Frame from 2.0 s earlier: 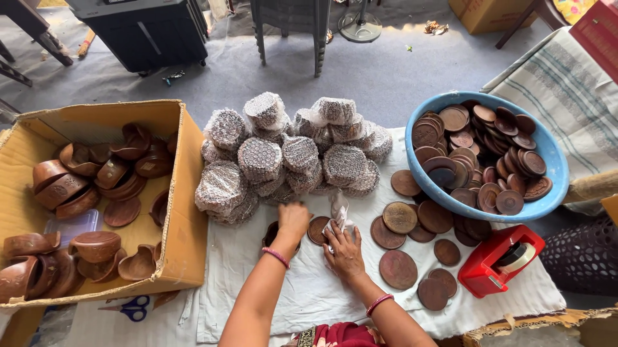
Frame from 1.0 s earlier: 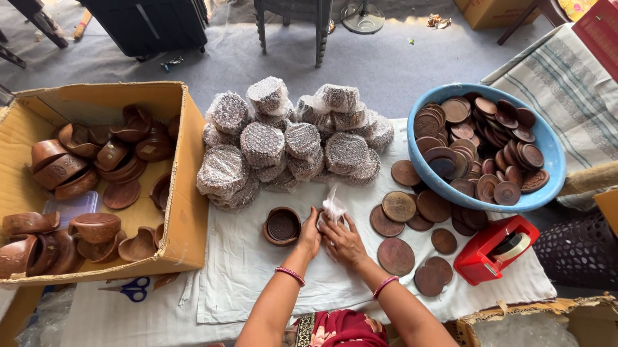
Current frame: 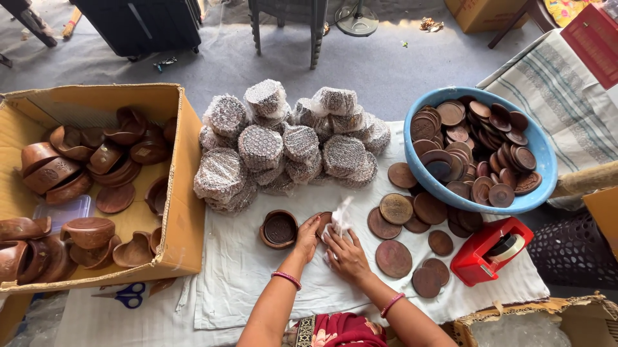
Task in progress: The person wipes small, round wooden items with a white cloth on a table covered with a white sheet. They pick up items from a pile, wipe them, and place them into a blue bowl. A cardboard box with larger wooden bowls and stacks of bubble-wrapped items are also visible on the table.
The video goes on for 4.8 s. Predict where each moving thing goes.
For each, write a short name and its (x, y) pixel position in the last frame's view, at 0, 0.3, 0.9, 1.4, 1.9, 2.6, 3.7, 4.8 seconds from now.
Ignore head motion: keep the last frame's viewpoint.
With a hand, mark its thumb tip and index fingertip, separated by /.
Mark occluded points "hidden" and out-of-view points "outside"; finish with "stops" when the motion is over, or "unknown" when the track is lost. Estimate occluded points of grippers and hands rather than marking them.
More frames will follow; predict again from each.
white wiping cloth: (339, 220) (345, 231) (328, 218) (326, 213) (335, 210) (321, 218) (321, 212) (324, 224)
plain round wooden coaster: (325, 225) (329, 225) (314, 227) (313, 227) (317, 222) (319, 219) (316, 224) (317, 224)
left hand: (316, 216)/(323, 212) (319, 218)/(324, 211) (297, 213)/(324, 214) (298, 216)/(322, 214) (299, 210)/(321, 210) (302, 211)/(320, 215) (298, 210)/(318, 215) (296, 212)/(319, 214)
right hand: (329, 252)/(326, 234) (338, 229)/(346, 215) (319, 249)/(312, 232) (317, 242)/(314, 224) (325, 235)/(324, 217) (314, 238)/(308, 223) (319, 221)/(316, 210) (326, 233)/(324, 217)

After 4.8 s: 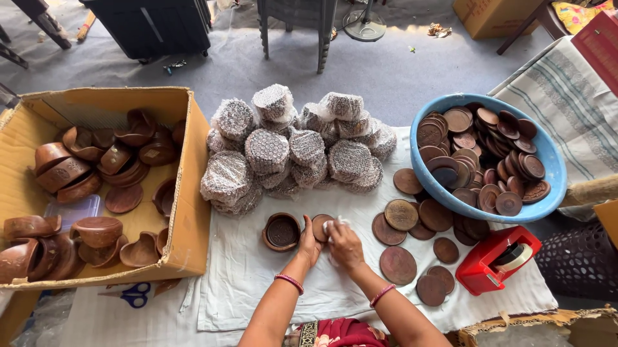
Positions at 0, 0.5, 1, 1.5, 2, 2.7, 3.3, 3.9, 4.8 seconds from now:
white wiping cloth: (330, 228) (328, 221) (325, 223) (331, 240) (325, 234) (333, 249) (328, 250) (432, 226) (466, 177)
plain round wooden coaster: (323, 227) (320, 228) (321, 227) (321, 229) (320, 227) (301, 229) (282, 231) stops
left hand: (302, 215)/(325, 218) (308, 218)/(323, 217) (308, 218)/(323, 218) (305, 218)/(320, 217) (305, 217)/(321, 215) (320, 221)/(320, 211) (299, 252)/(283, 230) (347, 252)/(344, 232) (355, 253)/(354, 235)
right hand: (332, 237)/(330, 221) (327, 228)/(326, 215) (322, 231)/(319, 218) (330, 228)/(330, 215) (321, 225)/(320, 215) (332, 248)/(332, 233) (328, 247)/(327, 235) (432, 218)/(430, 211) (464, 167)/(476, 159)

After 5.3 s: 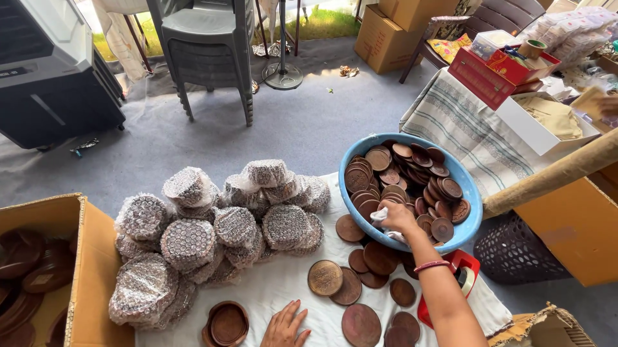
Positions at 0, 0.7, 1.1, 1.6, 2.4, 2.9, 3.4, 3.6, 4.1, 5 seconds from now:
white wiping cloth: (384, 221) (394, 182) (412, 190) (424, 227) (359, 315) (325, 296) (328, 293) (295, 307) (292, 316) (278, 327)
dark carved wooden coaster: hidden hidden hidden hidden (306, 305) (290, 322) (284, 328) (284, 329) (282, 325) (276, 332)
left hand: (309, 330)/(303, 310) (307, 325)/(307, 308) (304, 318)/(306, 308) (314, 338)/(308, 317) (302, 311)/(293, 303) (274, 309)/(282, 307) (267, 321)/(278, 315) (267, 316)/(284, 314) (267, 319)/(278, 313) (266, 320)/(275, 311)
right hand: (378, 221)/(381, 208) (392, 180)/(398, 171) (386, 178)/(400, 168) (416, 202)/(431, 186) (350, 299)/(352, 273) (338, 303)/(330, 278) (327, 301)/(330, 283) (279, 312)/(298, 295) (297, 339)/(282, 320) outside

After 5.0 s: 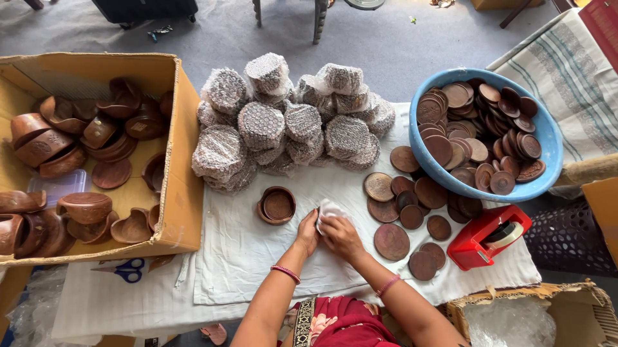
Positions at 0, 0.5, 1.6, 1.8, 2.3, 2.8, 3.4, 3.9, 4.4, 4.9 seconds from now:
white wiping cloth: (329, 212) (330, 202) (331, 196) (339, 207) (331, 207) (329, 194) (328, 197) (330, 193) (341, 204) (327, 206)
dark carved wooden coaster: (321, 222) (318, 216) (323, 210) (324, 209) (321, 209) (320, 214) (318, 212) (319, 212) (325, 210) (326, 209)
left hand: (314, 210)/(323, 206) (311, 200)/(321, 198) stops
right hand: (325, 235)/(321, 226) (320, 224)/(317, 211) (314, 221)/(316, 203) (330, 226)/(330, 219) (323, 227)/(322, 221) (319, 209)/(319, 204) (317, 212)/(318, 208) (320, 210)/(321, 207) (334, 218)/(335, 210) (322, 229)/(317, 219)

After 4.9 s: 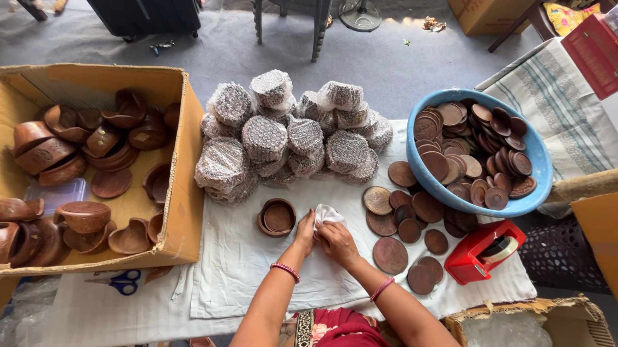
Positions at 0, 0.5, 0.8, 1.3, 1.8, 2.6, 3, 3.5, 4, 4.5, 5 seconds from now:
white wiping cloth: (327, 215) (345, 217) (330, 214) (342, 214) (327, 208) (331, 216) (332, 204) (337, 241) (324, 225) (319, 211) (333, 223)
right hand: (322, 238)/(317, 229) (333, 228)/(335, 226) (319, 230)/(317, 220) (330, 226)/(330, 220) (320, 231)/(316, 216) (328, 239)/(323, 228) (328, 219)/(324, 209) (333, 230)/(330, 224) (324, 233)/(323, 225) (319, 220)/(316, 212) (333, 225)/(333, 222)

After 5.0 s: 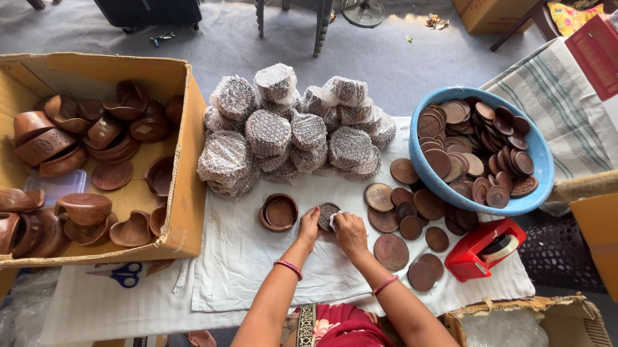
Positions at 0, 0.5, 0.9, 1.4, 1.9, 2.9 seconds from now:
white wiping cloth: (335, 220) (328, 232) (324, 212) (332, 214) (339, 226) (336, 217)
right hand: (334, 221)/(335, 218) (328, 235)/(330, 224) (327, 214)/(326, 198) (338, 213)/(333, 203) (338, 224)/(340, 218) (338, 215)/(338, 212)

